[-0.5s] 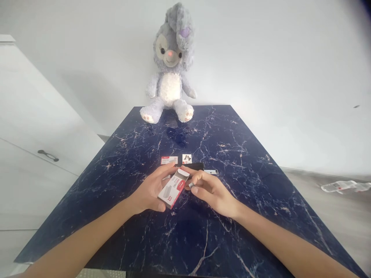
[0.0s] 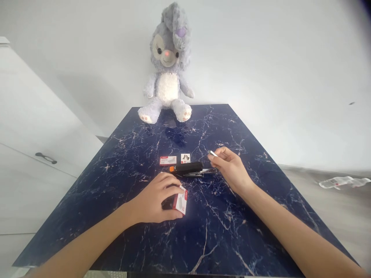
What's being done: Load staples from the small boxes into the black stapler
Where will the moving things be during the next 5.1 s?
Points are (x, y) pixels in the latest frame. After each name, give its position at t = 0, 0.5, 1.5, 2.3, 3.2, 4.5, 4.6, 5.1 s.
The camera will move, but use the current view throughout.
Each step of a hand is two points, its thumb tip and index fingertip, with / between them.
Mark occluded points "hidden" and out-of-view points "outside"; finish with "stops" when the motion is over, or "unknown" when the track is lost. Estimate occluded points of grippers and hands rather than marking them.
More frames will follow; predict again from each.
silver strip of staples: (213, 154) (206, 161) (205, 168) (205, 168) (205, 168) (203, 166) (194, 180) (182, 193)
left hand: (179, 217)/(184, 194) (169, 176)/(172, 166) (167, 178)/(170, 168) (167, 178)/(171, 168) (167, 178)/(171, 168) (169, 180)/(174, 171) (175, 189)/(180, 180) (180, 193)/(185, 193)
right hand: (210, 158)/(216, 159) (205, 165)/(208, 164) (206, 170)/(205, 169) (207, 165)/(207, 171) (207, 163)/(208, 170) (201, 170)/(200, 167) (194, 184)/(192, 179) (187, 201)/(182, 195)

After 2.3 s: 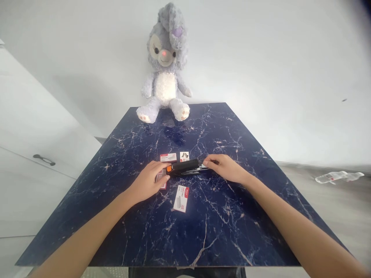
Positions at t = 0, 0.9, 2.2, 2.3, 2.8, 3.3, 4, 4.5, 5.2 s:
silver strip of staples: (203, 165) (204, 165) (202, 162) (193, 176) (182, 189) (181, 187) (204, 165) (202, 167) (202, 168)
left hand: (167, 176)/(170, 166) (167, 176)/(170, 166) (169, 177)/(173, 168) (175, 186)/(180, 176) (180, 189)/(185, 189) (180, 188)/(183, 187) (160, 172)/(164, 170) (167, 174)/(171, 168) (166, 174)/(171, 168)
right hand: (205, 162)/(206, 168) (205, 160)/(207, 167) (200, 167)/(199, 164) (193, 180)/(192, 175) (187, 197)/(182, 190) (187, 195)/(184, 193) (210, 165)/(208, 166) (209, 167)/(206, 168) (208, 168)/(205, 169)

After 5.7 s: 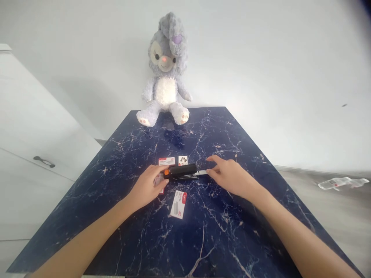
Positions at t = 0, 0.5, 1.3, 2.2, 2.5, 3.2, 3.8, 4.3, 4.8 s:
red and white staple box: (179, 205) (179, 205) (179, 205) (176, 208) (156, 173) (157, 179) (158, 179) (158, 180) (159, 183)
left hand: (165, 180)/(169, 167) (167, 179)/(169, 167) (164, 192)/(166, 165) (178, 224)/(186, 209) (162, 186)/(164, 166) (166, 178)/(169, 173) (166, 180)/(166, 173) (161, 178)/(160, 161) (171, 191)/(170, 166)
right hand: (210, 170)/(205, 161) (190, 188)/(198, 157) (192, 177)/(191, 158) (193, 175)/(188, 163) (193, 176)/(189, 162) (191, 174)/(197, 177) stops

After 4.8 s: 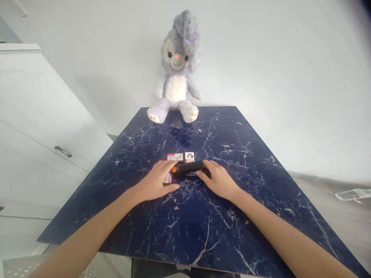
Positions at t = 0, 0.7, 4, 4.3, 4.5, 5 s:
right hand: (199, 171)/(205, 173) (199, 171)/(204, 173) (199, 172)/(203, 172) (200, 173)/(202, 172) (201, 173)/(202, 172) (200, 174)/(198, 167)

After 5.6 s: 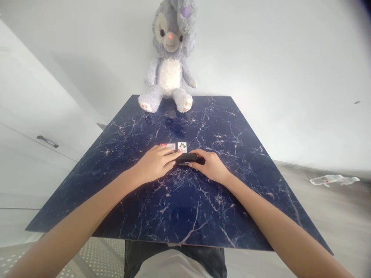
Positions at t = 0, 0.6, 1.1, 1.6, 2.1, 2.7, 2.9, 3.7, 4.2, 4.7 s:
black stapler with orange button: (184, 158) (180, 158) (181, 157) (177, 160) (187, 173) (190, 170) (190, 170) (190, 171) (191, 171) (247, 145)
red and white staple box: (157, 163) (154, 163) (160, 164) (161, 167) (177, 175) (177, 175) (177, 175) (177, 175) (179, 178) (236, 148)
red and white staple box: (168, 147) (168, 147) (168, 147) (168, 147) (168, 147) (170, 157) (167, 160) (180, 159) (181, 166) (234, 141)
small white binder clip box: (182, 147) (182, 147) (182, 147) (182, 147) (182, 147) (182, 147) (182, 147) (184, 152) (183, 157) (232, 136)
left hand: (174, 162)/(183, 154) (156, 175)/(164, 152) (167, 174)/(170, 151) (166, 177)/(169, 156) (178, 195)/(184, 160) (167, 170)/(174, 157) (167, 169)/(171, 154) (189, 154)/(192, 143) (179, 192)/(179, 159) (238, 161)/(236, 144)
right hand: (192, 164)/(189, 156) (192, 163)/(191, 159) (187, 145)/(186, 140) (179, 148)/(184, 144) (196, 165)/(181, 162) (207, 164)/(194, 155) (207, 165)/(193, 157) (211, 166)/(197, 159) (202, 170)/(198, 168) (249, 146)/(250, 144)

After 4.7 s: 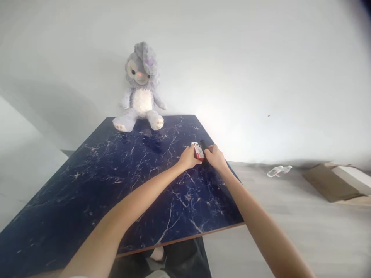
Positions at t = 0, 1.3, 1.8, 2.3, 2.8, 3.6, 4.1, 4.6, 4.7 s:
black stapler with orange button: (205, 150) (209, 145) (209, 145) (209, 145) (209, 145) (205, 144) (197, 145) (137, 152) (128, 151)
red and white staple box: (199, 154) (203, 149) (203, 149) (203, 149) (203, 149) (199, 149) (192, 150) hidden hidden
red and white staple box: (197, 148) (200, 145) (200, 145) (200, 145) (200, 145) (196, 145) (189, 147) hidden hidden
small white binder clip box: (195, 144) (198, 142) (198, 142) (198, 142) (198, 142) (193, 141) (186, 143) (130, 151) (123, 149)
left hand: (200, 163)/(197, 150) (143, 164)/(136, 172) (149, 162)/(139, 170) (141, 160)/(132, 169) (137, 159)/(125, 167) (141, 161)/(129, 168) (144, 163)/(133, 170) (123, 153)/(125, 152) (116, 153)/(116, 151)
right hand: (206, 150)/(207, 149) (192, 158)/(196, 164) (194, 159)/(198, 166) (190, 162)/(195, 169) (216, 144)/(218, 141) (206, 148)/(207, 152) (197, 150)/(198, 149) (133, 157)/(138, 154) (122, 157)/(128, 155)

